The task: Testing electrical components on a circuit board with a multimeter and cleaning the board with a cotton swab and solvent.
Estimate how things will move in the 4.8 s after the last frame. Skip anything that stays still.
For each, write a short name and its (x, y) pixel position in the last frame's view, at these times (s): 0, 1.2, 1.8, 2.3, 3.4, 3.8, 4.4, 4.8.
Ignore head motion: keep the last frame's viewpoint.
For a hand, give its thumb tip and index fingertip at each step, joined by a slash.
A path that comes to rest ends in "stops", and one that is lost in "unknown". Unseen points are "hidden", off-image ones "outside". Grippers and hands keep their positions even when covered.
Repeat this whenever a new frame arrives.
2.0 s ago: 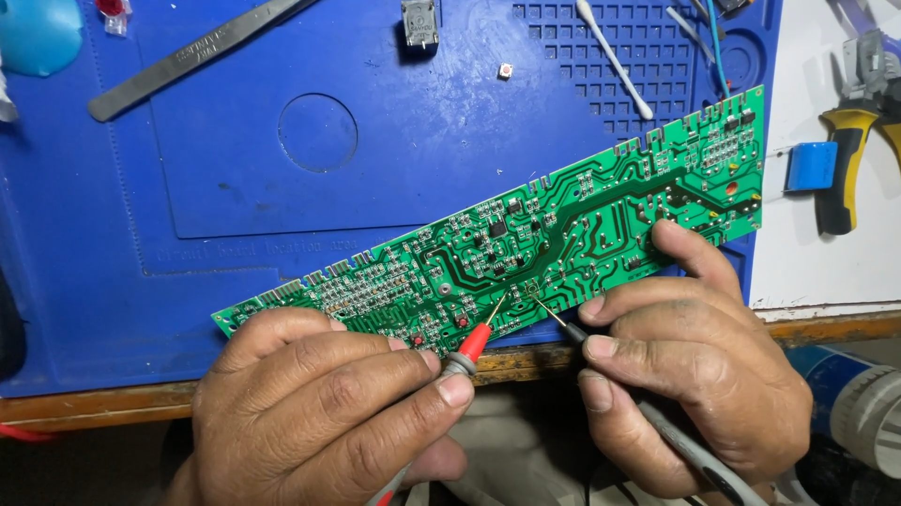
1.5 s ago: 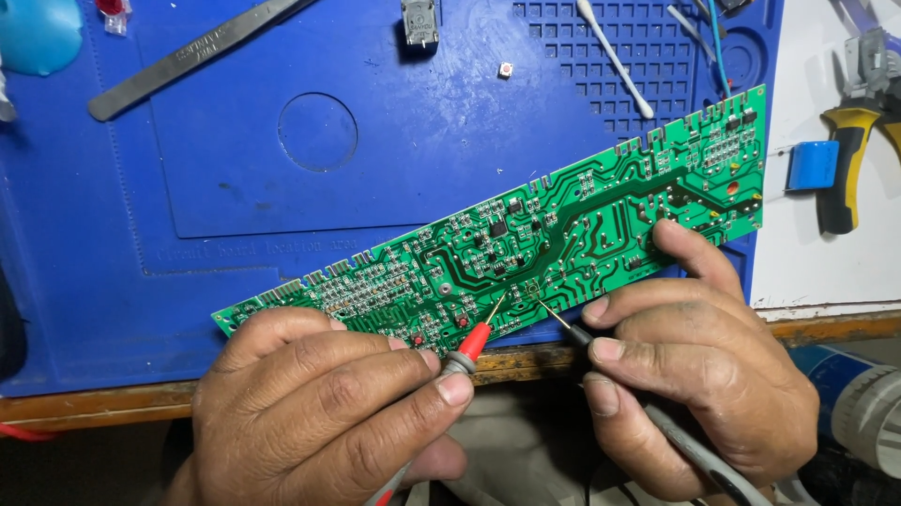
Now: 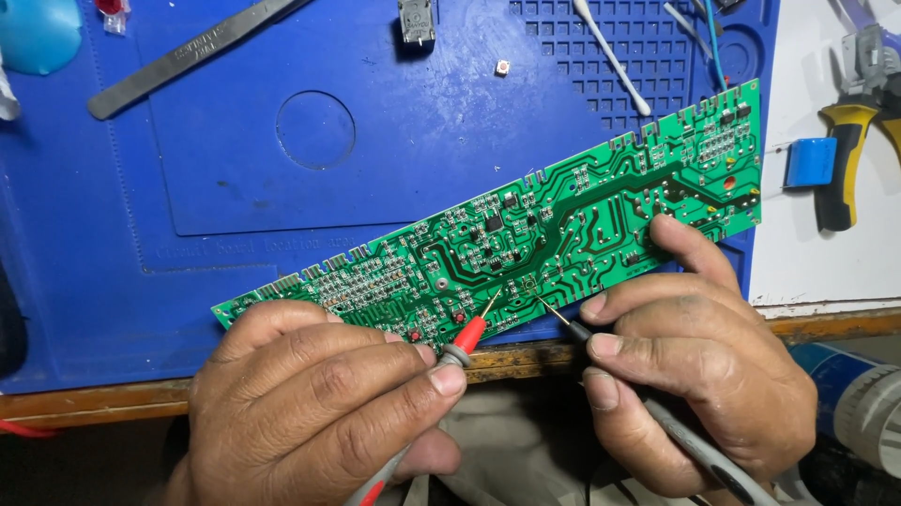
green circuit board: (497, 245) (489, 229) (471, 239) (460, 250) (475, 242) (477, 242) stops
red-tipped multimeter probe: (424, 405) (230, 305) (224, 310) (232, 318) (231, 325) (232, 330) stops
black-tipped multimeter probe: (657, 412) (673, 408) (638, 411) (621, 402) (623, 392) (619, 384) stops
left hand: (469, 444)/(449, 380) (362, 361)/(264, 274) (351, 356)/(255, 272) (347, 348)/(265, 281) (357, 350)/(263, 287) (359, 358)/(265, 291) (362, 361)/(268, 297) (370, 389)/(269, 294)
right hand: (602, 372)/(604, 353) (621, 370)/(624, 345) (577, 364)/(585, 336) (575, 365)/(582, 334) (583, 369)/(591, 338) (581, 367)/(586, 331) stops

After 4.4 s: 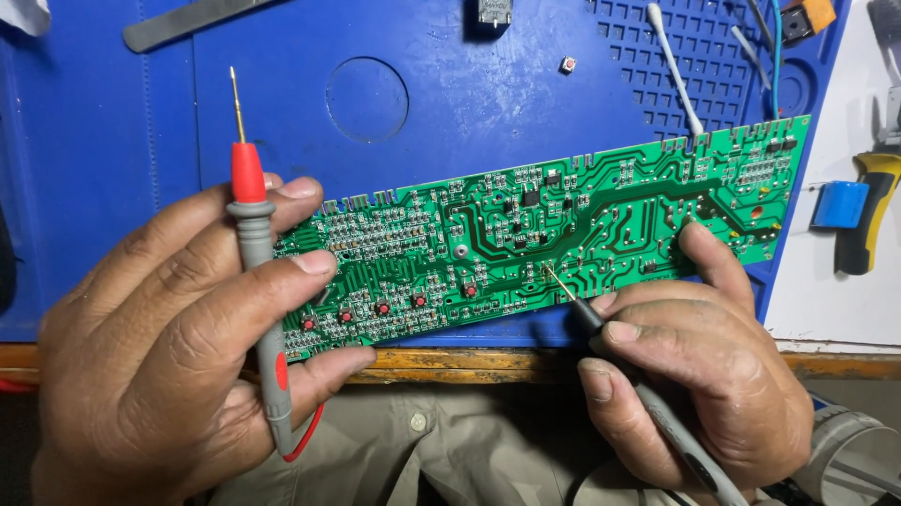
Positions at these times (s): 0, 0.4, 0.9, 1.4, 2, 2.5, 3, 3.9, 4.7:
green circuit board: (527, 238) (529, 238) (526, 239) (519, 243) (518, 243) (513, 242) (498, 247) stops
red-tipped multimeter probe: (263, 298) (266, 296) (285, 360) (357, 425) (315, 414) (298, 410) (256, 418) (266, 418) (275, 409)
left hand: (389, 343)/(308, 261) (394, 373)/(309, 258) (349, 370)/(294, 275) (375, 459)/(404, 359) (380, 437)/(375, 344) (366, 438)/(365, 341) (310, 447)/(335, 342) (319, 453)/(342, 348) (324, 450)/(349, 344)
right hand: (599, 371)/(615, 338) (602, 373)/(618, 341) (608, 369)/(626, 341) (612, 366)/(620, 335) (617, 361)/(626, 330) stops

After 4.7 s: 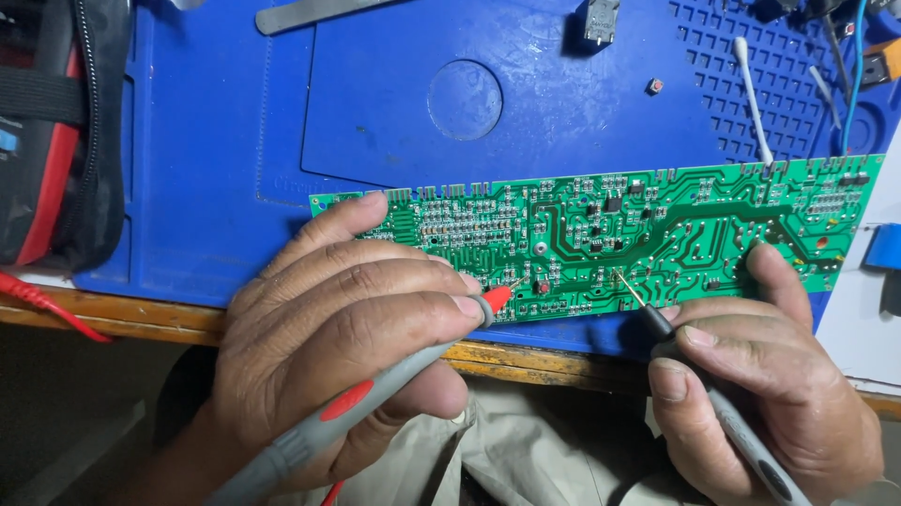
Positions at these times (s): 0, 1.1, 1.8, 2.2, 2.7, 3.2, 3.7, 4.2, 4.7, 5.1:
green circuit board: (591, 245) (594, 245) (595, 246) (595, 247) (595, 247) (596, 246) (593, 241) (589, 244) (573, 246) (590, 240)
red-tipped multimeter probe: (405, 365) (399, 376) (394, 379) (389, 380) (388, 378) (384, 378) (402, 374) (417, 364) (433, 342) (433, 269)
left hand: (459, 406)/(467, 315) (459, 404)/(464, 319) (458, 402)/(461, 315) (447, 405)/(458, 318) (448, 399)/(453, 316) (443, 403)/(448, 318) (464, 386)/(463, 317) (479, 378)/(474, 290) (486, 360)/(470, 254) (490, 293)/(472, 195)
right hand: (676, 368)/(695, 337) (679, 370)/(697, 333) (678, 371)/(699, 334) (677, 373)/(697, 331) (679, 372)/(697, 330) (679, 371)/(696, 330) (673, 372)/(688, 335) (667, 376)/(691, 345) (673, 380)/(691, 337) (679, 390)/(705, 351)

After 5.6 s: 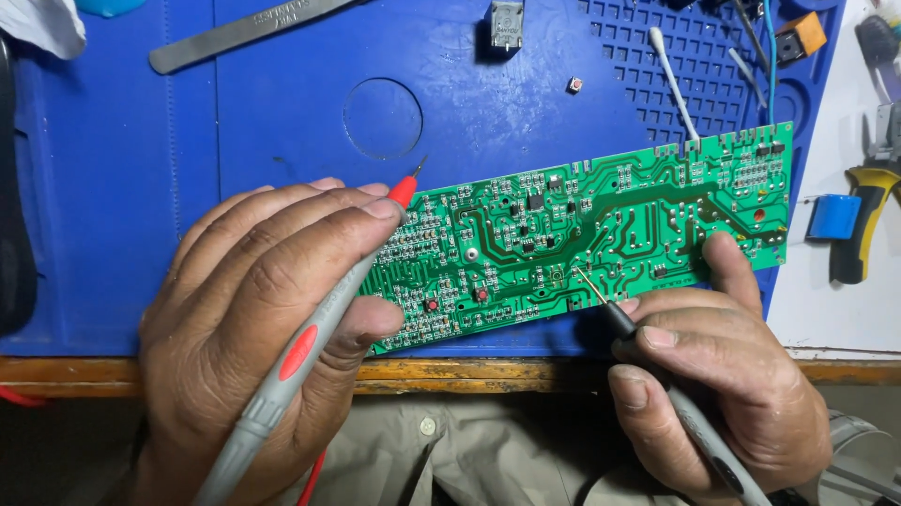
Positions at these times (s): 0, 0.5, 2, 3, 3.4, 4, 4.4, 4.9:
green circuit board: (524, 247) (526, 250) (526, 256) (536, 241) (550, 248) stops
red-tipped multimeter probe: (335, 302) (334, 312) (328, 321) (502, 392) (308, 249) (143, 126) (49, 57) (141, 90)
black-tipped multimeter probe: (676, 398) (674, 400) (665, 405) (505, 421) (316, 251) (160, 110) (72, 31) (162, 74)
left hand: (385, 317)/(381, 218) (388, 322)/(382, 218) (394, 326)/(380, 223) outside/(577, 373) (99, 13)/(161, 75) unknown
right hand: (635, 379)/(649, 339) (633, 380)/(647, 341) (619, 373)/(641, 350) outside/(675, 421) outside outside outside outside

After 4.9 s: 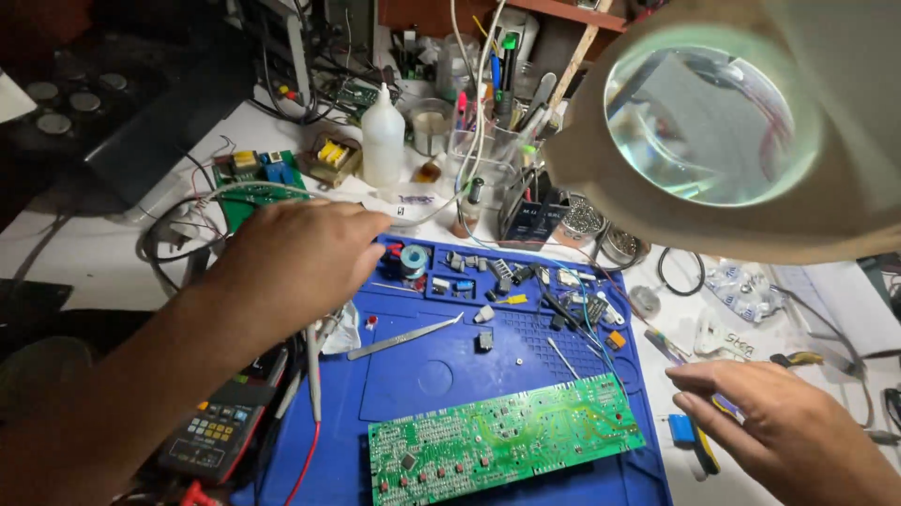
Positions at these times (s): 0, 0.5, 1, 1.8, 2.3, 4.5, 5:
left hand: (374, 254)/(370, 244) (395, 184)/(383, 184) (302, 168)/(292, 161) (371, 135)/(346, 117) (382, 147)/(354, 120) unknown
right hand: (689, 408)/(672, 380) (631, 233)/(620, 196) (569, 106)/(570, 112) (567, 99)/(567, 105) (567, 103)/(572, 110) (538, 415)/(542, 425) (542, 409)/(545, 419)

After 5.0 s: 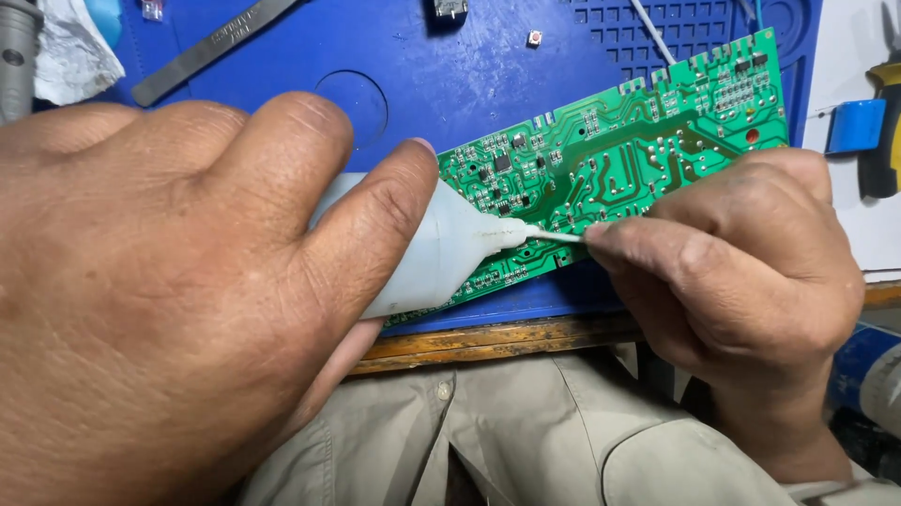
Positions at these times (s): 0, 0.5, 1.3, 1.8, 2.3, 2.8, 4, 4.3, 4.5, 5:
green circuit board: (529, 194) (529, 194) (529, 194) (488, 216) (490, 219) (496, 218) stops
white plastic squeeze bottle: hidden (93, 272) (117, 283) stops
cotton swab with stained tip: (570, 238) (569, 254) (563, 262) (563, 262) (566, 246) (571, 260) (566, 269) (572, 270) (560, 260) (574, 259)
right hand: (597, 236)/(600, 250) (598, 246)/(600, 265) (589, 256)/(595, 272) (594, 250)/(593, 268) (595, 241)/(589, 254) (602, 245)/(600, 266) (599, 259)/(596, 278) (603, 254)/(603, 275) (600, 249)/(587, 270) (614, 246)/(597, 274)

